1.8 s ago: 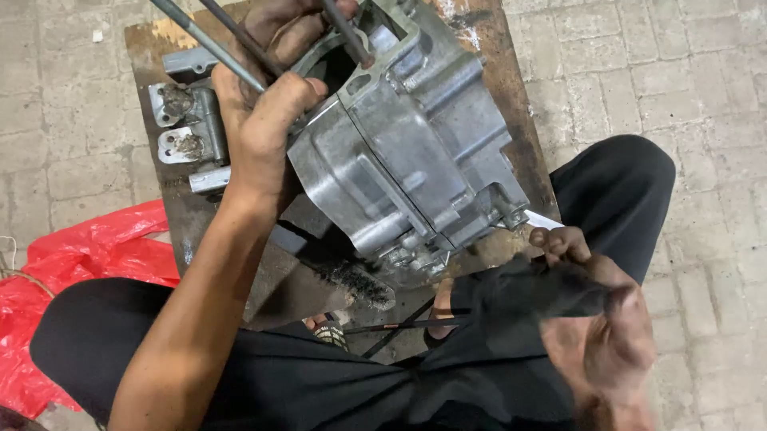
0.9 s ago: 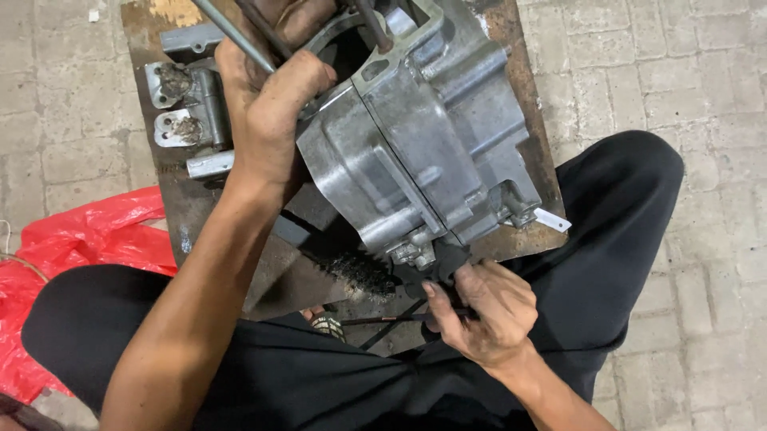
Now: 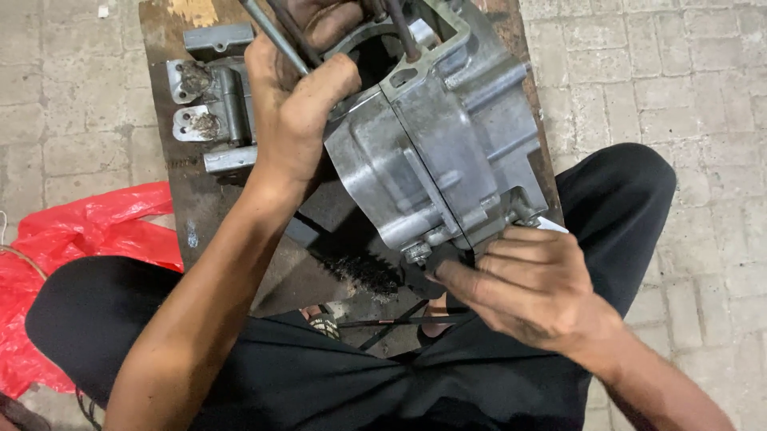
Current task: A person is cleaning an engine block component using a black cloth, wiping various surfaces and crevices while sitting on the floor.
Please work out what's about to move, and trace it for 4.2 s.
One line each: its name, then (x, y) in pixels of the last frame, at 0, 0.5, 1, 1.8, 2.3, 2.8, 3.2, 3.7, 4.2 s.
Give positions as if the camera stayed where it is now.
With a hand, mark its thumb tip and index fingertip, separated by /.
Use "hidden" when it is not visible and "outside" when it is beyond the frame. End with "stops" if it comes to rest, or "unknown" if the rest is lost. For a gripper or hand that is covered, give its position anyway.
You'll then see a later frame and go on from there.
black cloth: (434, 265) (434, 259) (446, 263) (446, 258) (456, 258) (482, 266) (581, 207) (537, 226) (539, 224)
left hand: (354, 68)/(360, 24) (344, 64)/(355, 21) (347, 70)/(322, 56) (346, 62)/(361, 7) (352, 69)/(362, 16) (347, 67)/(358, 4) (356, 64)/outside stops
right hand: (442, 274)/(443, 262) (425, 268)/(443, 256) (422, 269)/(463, 255) (433, 260)/(451, 254) (432, 267)/(470, 257) (493, 280)/(509, 285) (616, 209)/(613, 201) (522, 214)/(550, 240) (535, 208)/(552, 205)

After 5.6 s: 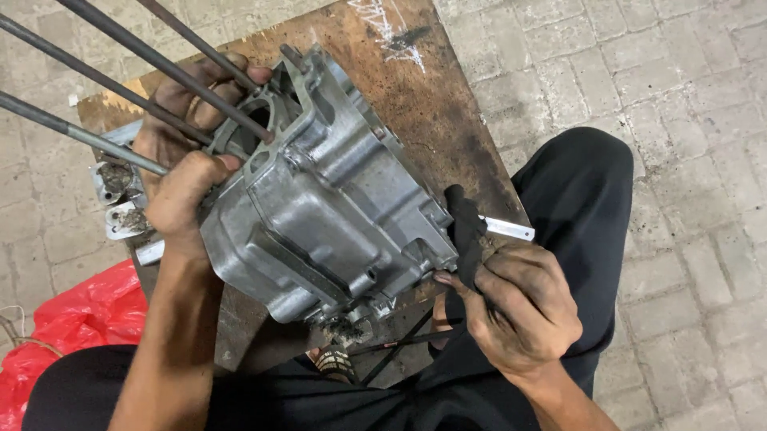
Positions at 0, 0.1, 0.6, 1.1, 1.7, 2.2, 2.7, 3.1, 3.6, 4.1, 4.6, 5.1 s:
grey metal engine crankcase with long studs: (324, 198) (326, 193) (324, 194) (324, 195) (324, 192) (331, 187) (333, 186) (336, 186) (337, 185) (334, 189) stops
black cloth: (465, 237) (468, 236) (469, 240) (473, 235) (471, 248) (471, 251) (472, 255) (438, 301) (412, 298) (421, 313) (423, 292) (438, 295)
left hand: (235, 167)/(219, 70) (236, 163)/(215, 71) (237, 162)/(225, 72) (230, 163)/(225, 68) (237, 158)/(229, 168) (230, 146)/(198, 104) (230, 141)/(196, 115) (234, 141)/(198, 125) (237, 141)/(193, 123) (233, 145)/(199, 130) (235, 143)/(194, 130) (227, 146)/(197, 134)
right hand: (466, 262)/(475, 278) (466, 265)/(474, 275) (452, 284)/(482, 256) (464, 261)/(478, 265) (443, 268)/(470, 277) (439, 267)/(468, 268) (433, 272)/(468, 243) (437, 358)/(437, 310) (387, 364)/(409, 318) (409, 343)/(409, 347) (386, 315)/(414, 310) (434, 306)/(455, 297)

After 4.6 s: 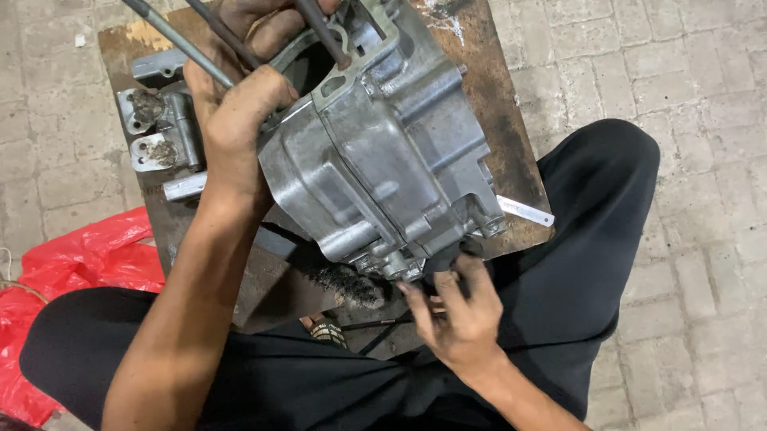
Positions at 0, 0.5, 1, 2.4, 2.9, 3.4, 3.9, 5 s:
grey metal engine crankcase with long studs: (378, 144) (374, 144) (375, 146) (381, 138) (375, 146) (380, 138) (380, 149) (355, 151)
black cloth: (446, 263) (465, 265) (449, 264) (456, 273) (456, 255) (461, 258) (575, 243) (450, 149)
left hand: (282, 84)/(242, 65) (277, 84)/(244, 70) (278, 89)/(248, 64) (284, 89)/(238, 62) (277, 87)/(235, 39) (275, 82)/(218, 26) (292, 77)/(299, 0) (276, 75)/outside
right hand: (406, 284)/(436, 280) (460, 276)/(484, 268) (465, 251)/(469, 255) (468, 295)/(472, 296) (399, 315)/(446, 263) (415, 281)/(490, 227) (509, 342)/(587, 310) (405, 280)/(422, 183)

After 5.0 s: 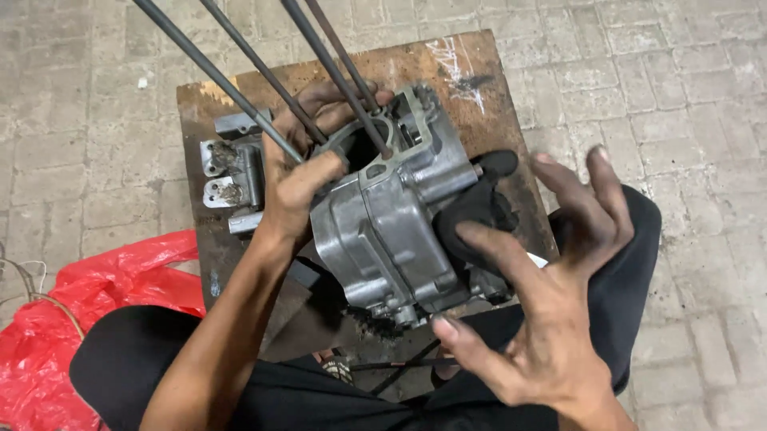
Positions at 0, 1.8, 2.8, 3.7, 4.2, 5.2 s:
grey metal engine crankcase with long studs: (401, 210) (418, 207) (399, 209) (407, 213) (391, 216) (379, 217)
black cloth: (479, 215) (583, 236) (519, 244) (488, 270) (497, 283) (450, 280)
left hand: (350, 152)/(360, 92) (362, 151)/(374, 94) (342, 154)/(352, 72) (408, 190)/(277, 62) (382, 180)/(289, 54) (360, 178)/(263, 61)
right hand: (437, 319)/(455, 240) (631, 306)/(629, 281) (525, 264)/(541, 234) (473, 282)/(472, 258) (525, 294)/(516, 258) (419, 328)/(431, 297)

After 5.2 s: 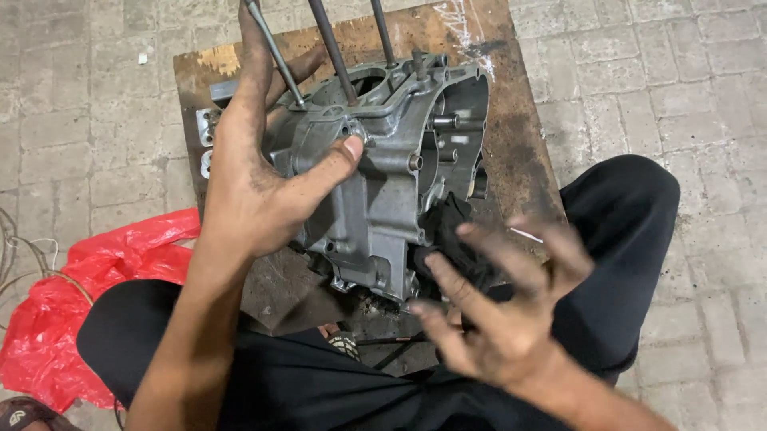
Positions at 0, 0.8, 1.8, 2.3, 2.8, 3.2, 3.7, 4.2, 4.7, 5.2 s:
black cloth: (453, 245) (444, 259) (462, 265) (454, 261) (459, 270) (458, 270) (449, 283) (429, 291) (434, 289) (436, 298)
left hand: (356, 139)/(246, 4) (355, 136)/(241, 6) (338, 140)/(230, 12) (332, 137)/(225, 11) (333, 139)/(235, 15) (340, 138)/(232, 6) (335, 139)/(229, 17) (341, 137)/(237, 17) (345, 137)/(230, 8) (348, 137)/(229, 6)
right hand: (420, 295)/(433, 263) (410, 320)/(429, 275) (421, 354)/(439, 294) (447, 373)/(432, 282) (440, 357)/(444, 307) (416, 355)/(432, 305) (397, 364)/(420, 331) (416, 358)/(408, 324) (429, 348)/(415, 321) (431, 333)/(431, 327)

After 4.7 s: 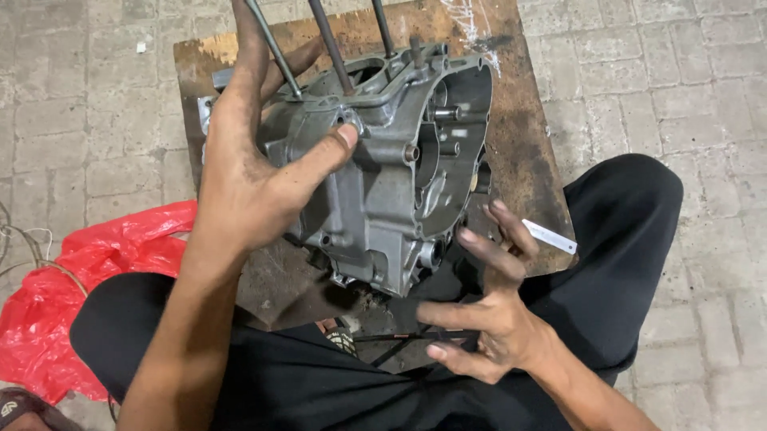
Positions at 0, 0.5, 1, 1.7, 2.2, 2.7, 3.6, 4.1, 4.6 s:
black cloth: (437, 287) (438, 296) (459, 281) (460, 283) (472, 285) (461, 272) stops
left hand: (352, 129)/outside (355, 130)/outside (351, 131)/outside (335, 133)/(230, 7) (340, 134)/(235, 3) (334, 133)/(233, 4) (328, 137)/(230, 23) (331, 136)/(238, 1) (309, 132)/outside
right hand: (432, 347)/(417, 319) (433, 332)/(433, 326) (397, 374)/(424, 316) (428, 330)/(439, 325) (456, 353)/(460, 329) (432, 335)/(439, 323) (441, 298)/(449, 292) (451, 298)/(457, 288) (449, 323)/(445, 296)

